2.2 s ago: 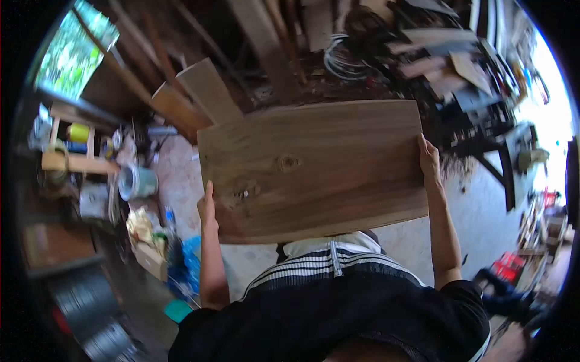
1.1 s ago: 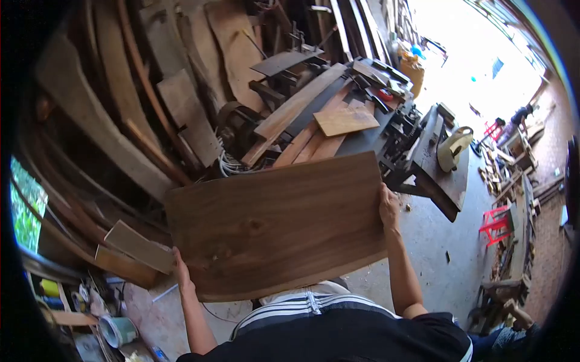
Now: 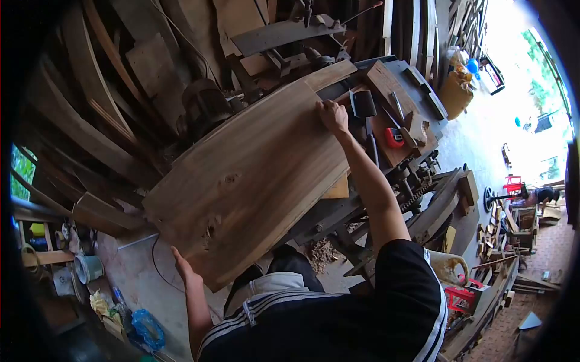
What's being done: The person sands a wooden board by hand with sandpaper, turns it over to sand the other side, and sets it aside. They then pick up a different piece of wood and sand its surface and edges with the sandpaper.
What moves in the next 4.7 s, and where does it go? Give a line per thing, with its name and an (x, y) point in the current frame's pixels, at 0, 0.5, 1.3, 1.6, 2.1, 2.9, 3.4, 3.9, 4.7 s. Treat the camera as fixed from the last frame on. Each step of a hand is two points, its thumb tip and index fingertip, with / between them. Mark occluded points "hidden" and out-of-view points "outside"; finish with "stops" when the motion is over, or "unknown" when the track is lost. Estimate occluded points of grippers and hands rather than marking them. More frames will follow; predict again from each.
wide wooden board with two knots: (254, 179) (251, 174) (249, 186) (241, 186) (240, 189) (255, 176) (250, 178) (256, 173) (254, 170)
left hand: (169, 246)/(181, 246) (174, 231)/(181, 232) (183, 238)/(190, 233) (186, 236)/(190, 234) (185, 238)/(191, 232) (181, 237)/(190, 235) (181, 238)/(183, 237) (179, 230)/(187, 236) (180, 229)/(184, 230)
right hand: (316, 103)/(321, 105) (315, 134)/(315, 118) (290, 163)/(294, 146) (280, 172)/(287, 154) (279, 171)/(286, 154) (283, 177)/(287, 159) (334, 128)/(345, 120) (349, 114)/(351, 120) (338, 119)/(346, 115)

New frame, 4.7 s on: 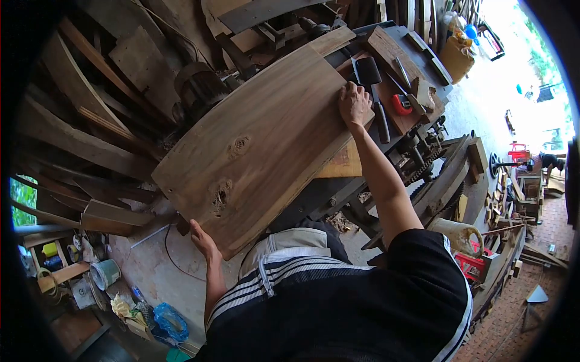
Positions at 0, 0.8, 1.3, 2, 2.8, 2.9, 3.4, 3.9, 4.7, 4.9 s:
wide wooden board with two knots: (261, 149) (264, 148) (263, 153) (275, 157) (273, 154) (273, 154) (270, 150) stops
dark folded sandpaper: (367, 71) (367, 71) (367, 71) (367, 71) (367, 71) (367, 71) (367, 71) (378, 70) (288, 122) (242, 169)
left hand: (190, 221)/(195, 220) (187, 227)/(194, 224) (155, 182)/(156, 184) (164, 177)/(169, 181) (173, 193)/(167, 197) (180, 190)/(171, 197) (187, 194)/(174, 201) (193, 202)/(178, 203) (206, 199)/(182, 191) (217, 196)/(219, 181)
right hand: (344, 88)/(351, 83) (331, 71)/(335, 59) (298, 43)/(299, 44) (313, 50)/(312, 47) (346, 90)/(349, 78) (344, 91)/(351, 79) (342, 84)/(347, 74) (370, 71)/(395, 58) (292, 140)/(285, 133) (252, 193)/(236, 189)

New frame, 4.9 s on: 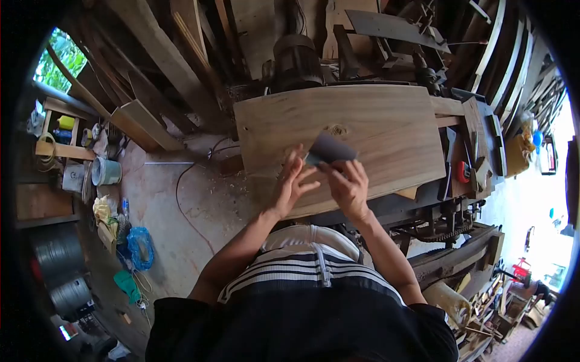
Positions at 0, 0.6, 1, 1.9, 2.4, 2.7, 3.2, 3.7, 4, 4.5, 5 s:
dark folded sandpaper: (331, 151) (293, 178) (296, 183) (303, 186) (304, 186) (309, 180) (391, 147) (421, 107) (391, 89) (393, 85) (372, 86)
left hand: (300, 161)/(303, 149) (277, 161)/(293, 165) (272, 161)/(293, 165) (293, 174)/(297, 166) (288, 165)/(305, 171) (287, 158)/(308, 160) (322, 164)/(325, 141) (343, 164)/(351, 141) stops
right hand: (332, 176)/(324, 165) (298, 197)/(303, 172) (300, 192)/(310, 168) (298, 207)/(312, 182) (294, 205)/(302, 180) (298, 200)/(302, 177) (383, 158)/(386, 137) (411, 109)/(415, 95) (381, 95)/(378, 84) (386, 91)/(383, 87) (362, 94)/(359, 87)

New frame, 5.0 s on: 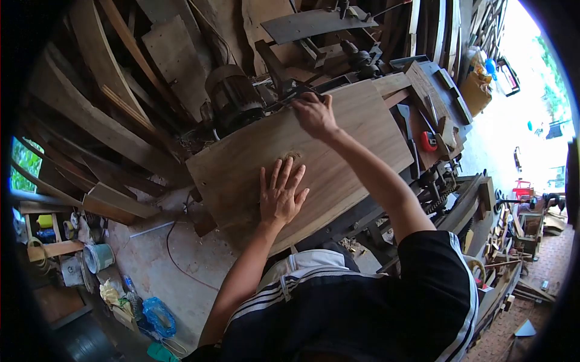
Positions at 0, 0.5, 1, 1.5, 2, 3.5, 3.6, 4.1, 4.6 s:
dark folded sandpaper: (306, 100) (339, 89) (351, 84) (339, 90) (339, 92) (392, 110) (402, 128) (411, 144) (402, 155)
right hand: (299, 111)/(295, 106) (331, 98)/(329, 95) (341, 91)/(341, 90) (332, 97)/(326, 89) (330, 100)/(327, 94) (389, 117)/(388, 105) (395, 129)/(395, 117) (404, 148)/(404, 134) (398, 163)/(400, 145)

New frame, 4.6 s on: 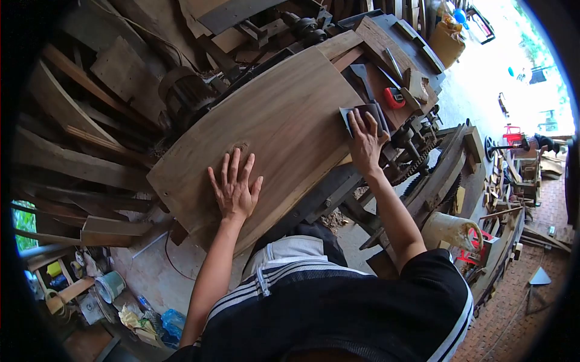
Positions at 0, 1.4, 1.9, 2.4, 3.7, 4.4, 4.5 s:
dark folded sandpaper: (361, 119) (354, 101) (356, 95) (330, 71) (235, 95) (200, 123) (175, 145)
right hand: (358, 129)/(356, 108) (343, 113)/(342, 94) (339, 105)/(341, 86) (321, 80)/(321, 64) (226, 106)/(231, 105) (205, 136)/(195, 129) (181, 159)/(168, 151)

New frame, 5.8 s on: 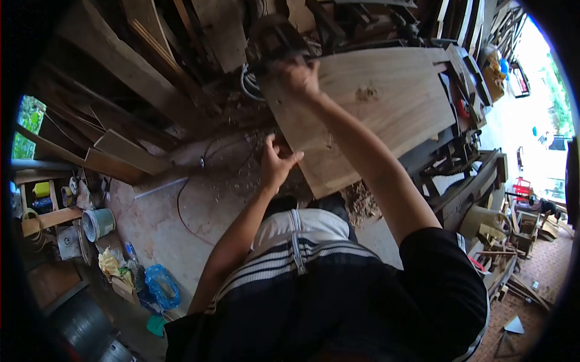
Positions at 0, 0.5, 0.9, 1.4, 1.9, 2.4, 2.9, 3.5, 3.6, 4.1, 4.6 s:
dark folded sandpaper: (288, 67) (279, 78) (310, 152) (331, 193) (343, 213) (375, 235) (385, 245) (394, 246) (394, 245) (383, 237) (343, 220)
left hand: (301, 152)/(280, 137) (295, 151)/(289, 141) (274, 137)/(277, 134) (289, 137)/(285, 137) (297, 147)/(291, 146) (334, 198)/(331, 199) (331, 202)/(332, 203) (323, 203)/(331, 203) (324, 205)/(333, 203) (327, 207)/(330, 206) (298, 188)/(291, 174)
right hand: (280, 79)/(279, 68) (268, 89)/(263, 74) (310, 176)/(298, 152) (333, 215)/(318, 194) (340, 238)/(334, 229) (364, 241)/(364, 232) (375, 249)/(376, 241) (384, 251)/(386, 243) (385, 250)/(386, 242) (374, 244)/(374, 236) (346, 218)/(341, 222)

